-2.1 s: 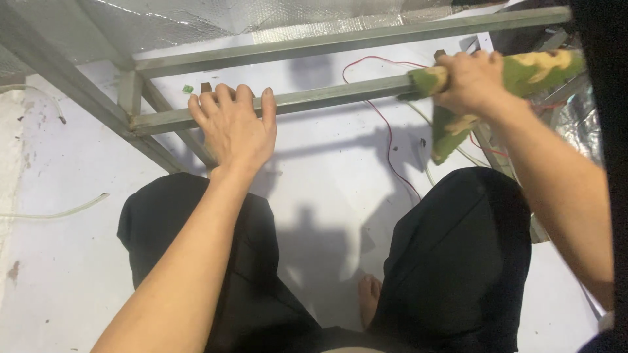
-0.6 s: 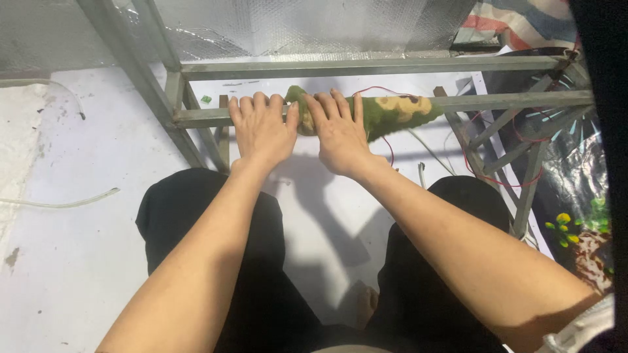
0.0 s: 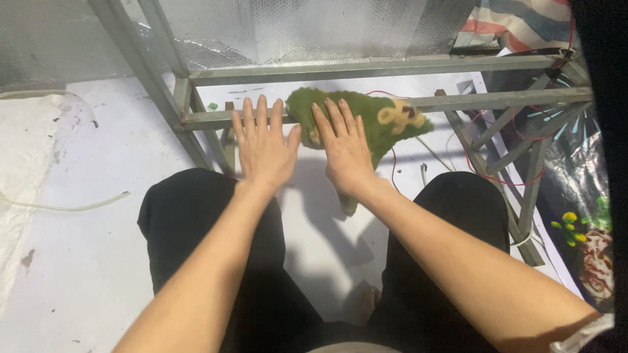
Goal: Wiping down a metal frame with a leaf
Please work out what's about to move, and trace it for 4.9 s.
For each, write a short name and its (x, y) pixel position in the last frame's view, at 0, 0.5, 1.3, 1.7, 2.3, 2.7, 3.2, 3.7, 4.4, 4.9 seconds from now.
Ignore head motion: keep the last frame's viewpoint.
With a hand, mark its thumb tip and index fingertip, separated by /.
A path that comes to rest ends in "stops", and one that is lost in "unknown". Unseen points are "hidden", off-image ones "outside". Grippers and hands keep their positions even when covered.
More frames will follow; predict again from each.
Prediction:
green patterned leaf-like cloth: (359, 120) (318, 214) (156, 133) (204, 180) (206, 163) (223, 213) (193, 162) (231, 237) (228, 229) (227, 238)
left hand: (298, 131)/(281, 106) (317, 194)/(286, 184) (189, 155)/(151, 128) (205, 164)/(175, 155) (190, 145)/(171, 133) (225, 220)/(202, 206) (214, 189)/(196, 177) (229, 246)/(224, 248) (229, 242)/(226, 245) (240, 258)/(239, 257)
right hand: (341, 158)/(315, 110) (310, 174)/(308, 169) (296, 110)/(308, 98) (293, 109)/(304, 97) (294, 109)/(304, 98) (296, 109)/(305, 98) (295, 108)/(305, 96) (296, 106)/(306, 95) (296, 107)/(307, 96) (300, 107)/(311, 96)

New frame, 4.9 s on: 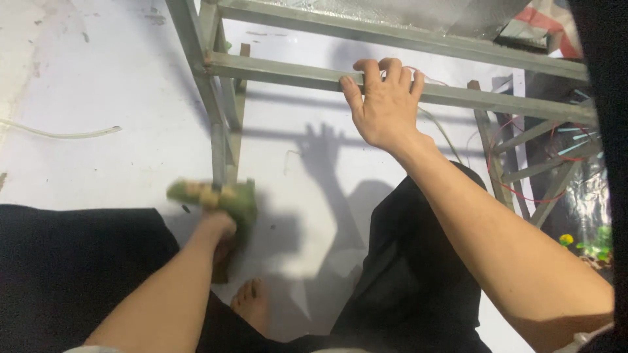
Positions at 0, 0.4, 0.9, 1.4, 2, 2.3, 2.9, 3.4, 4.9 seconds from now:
green patterned leaf-like cloth: (222, 203) (206, 124) (183, 57) (109, 9) (201, 54) outside outside (236, 67) (295, 25)
left hand: (234, 226)/(232, 224) (221, 144)/(209, 148) (204, 98)/(189, 87) (121, 19)/outside (211, 42)/(170, 11) outside outside (253, 65)/(216, 51) (301, 40)/(288, 31)
right hand: (344, 79)/(357, 67) (343, 78)/(357, 68) (344, 77)/(359, 72) (342, 81)/(357, 71) (346, 84)/(360, 74) (346, 84)/(360, 75) (349, 85)/(363, 77) (348, 86)/(362, 78) (351, 88)/(372, 56)

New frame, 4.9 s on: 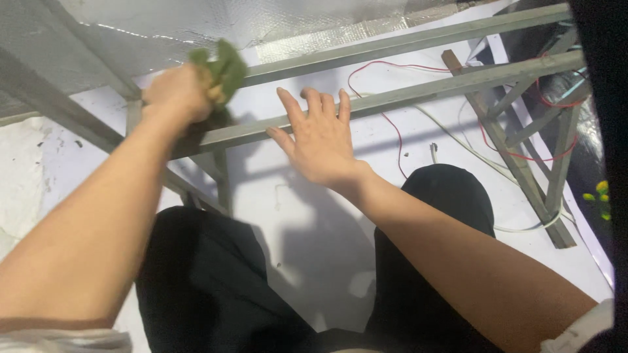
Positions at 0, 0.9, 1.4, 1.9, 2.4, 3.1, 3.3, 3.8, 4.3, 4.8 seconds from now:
green patterned leaf-like cloth: (214, 83) (191, 82) (262, 74) (210, 88) (235, 102) (233, 114) (234, 114) (315, 114) (447, 79) (529, 63)
left hand: (223, 95)/(211, 89) (181, 104)/(170, 93) (253, 90)/(248, 75) (220, 134)/(191, 91) (259, 147)/(243, 114) (189, 110)/(167, 82) (212, 109)/(199, 100) (225, 118)/(219, 135) (219, 121)/(212, 141) (217, 124)/(211, 143)
right hand: (270, 128)/(282, 91) (271, 128)/(282, 96) (272, 130)/(285, 107) (272, 130)/(286, 113) (274, 132)/(290, 112) (211, 153)/(213, 115) (234, 152)/(227, 119) (330, 129)/(318, 96) (456, 96)/(454, 63) (538, 84)/(533, 46)

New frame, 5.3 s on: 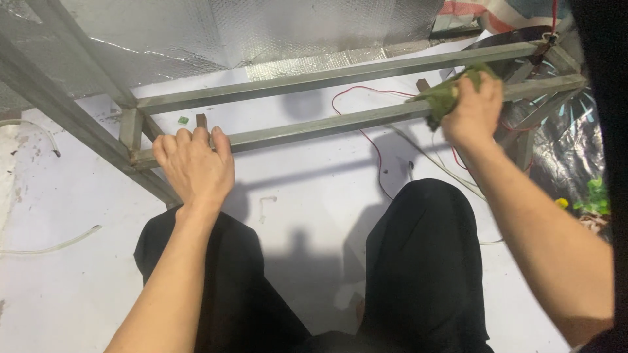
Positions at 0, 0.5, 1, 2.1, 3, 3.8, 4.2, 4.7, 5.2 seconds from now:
green patterned leaf-like cloth: (451, 94) (347, 115) (256, 125) (251, 91) (318, 87) (160, 111) (237, 96) (378, 64) (519, 27)
left hand: (215, 129)/(208, 146) (216, 127)/(210, 145) (214, 129)/(207, 146) (211, 128)/(204, 140) (208, 128)/(204, 142) (199, 129)/(196, 141) (208, 132)/(201, 144) (208, 132)/(203, 145) (214, 131)/(205, 142)
right hand: (455, 118)/(459, 85) (352, 145)/(340, 106) (272, 173)/(242, 128) (265, 98)/(245, 70) (327, 84)/(313, 64) (167, 112)/(146, 89) (255, 100)/(230, 75) (398, 80)/(389, 50) (523, 39)/(507, 22)

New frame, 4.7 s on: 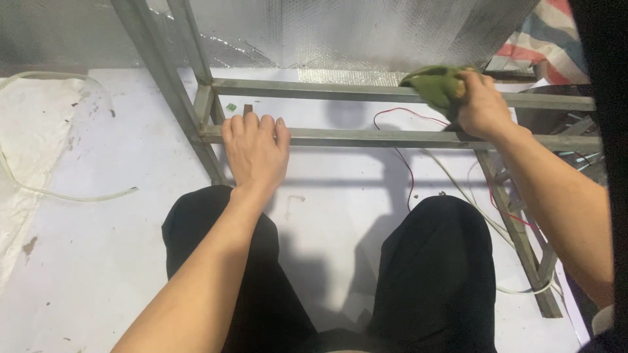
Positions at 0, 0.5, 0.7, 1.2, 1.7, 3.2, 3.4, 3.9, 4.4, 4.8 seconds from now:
green patterned leaf-like cloth: (444, 90) (600, 80) (468, 124) (458, 126) (528, 127) (559, 127) (583, 113) (509, 91) (510, 93) (625, 111)
left hand: (278, 121)/(269, 131) (283, 121)/(271, 129) (279, 120)/(268, 133) (279, 119)/(269, 127) (441, 129)/(418, 129) (485, 135)/(443, 147) (485, 134)/(444, 145) (482, 139)/(449, 141) (486, 140)/(454, 143) (487, 133)/(457, 141)
right hand: (460, 109)/(457, 79) (603, 93)/(587, 74) (495, 148)/(490, 127) (439, 164)/(449, 126) (541, 159)/(537, 132) (577, 145)/(568, 117) (609, 126)/(599, 94) (534, 111)/(520, 84) (522, 119)/(508, 95) outside/(627, 117)

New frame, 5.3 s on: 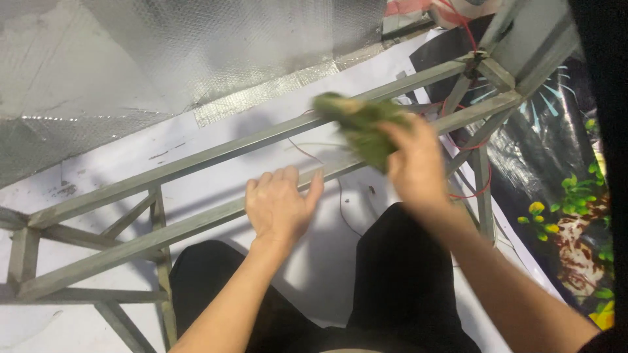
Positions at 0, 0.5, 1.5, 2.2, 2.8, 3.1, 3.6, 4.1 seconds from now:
green patterned leaf-like cloth: (365, 127) (296, 135) (106, 225) (327, 102) (236, 120) (155, 141) (11, 210) (202, 213)
left hand: (321, 176)/(295, 187) (308, 177)/(290, 178) (90, 237)/(104, 252) (95, 239)/(109, 254) (87, 242)/(103, 258) (90, 242)/(104, 255) (90, 248)/(107, 256) (86, 243)/(101, 263)
right hand: (399, 155)/(377, 128) (324, 182)/(301, 160) (158, 239)/(112, 228) (331, 119)/(326, 86) (261, 143)/(236, 116) (190, 183)/(153, 159) (98, 218)/(42, 223) (214, 222)/(191, 162)

